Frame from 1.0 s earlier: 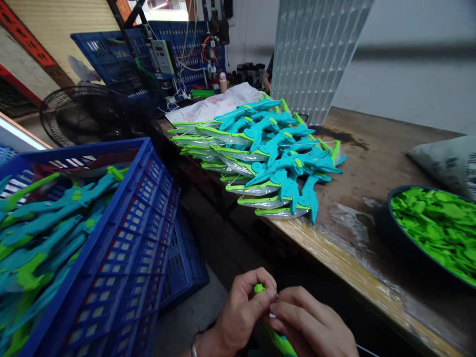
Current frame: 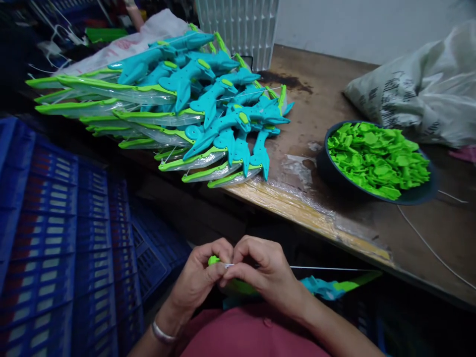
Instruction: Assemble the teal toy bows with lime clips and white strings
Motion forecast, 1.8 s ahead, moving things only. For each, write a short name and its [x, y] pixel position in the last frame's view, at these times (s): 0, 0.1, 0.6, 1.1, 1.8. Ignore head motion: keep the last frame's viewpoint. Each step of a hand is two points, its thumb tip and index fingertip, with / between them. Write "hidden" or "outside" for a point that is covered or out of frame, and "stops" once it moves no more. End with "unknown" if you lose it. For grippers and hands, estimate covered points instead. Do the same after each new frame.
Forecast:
teal and lime toy bow: [306, 287] [307, 284] [244, 287] [245, 302] [241, 310]
white bow string: [301, 267] [301, 267] [301, 267] [243, 261] [313, 282]
left hand: [228, 265]/[227, 271] [231, 261]/[228, 270] [236, 253]/[234, 259] [242, 260]/[242, 266] [233, 260]/[234, 269]
right hand: [223, 270]/[235, 271] [225, 271]/[236, 272] [244, 263]/[233, 268] [250, 267]/[244, 270] [245, 274]/[240, 268]

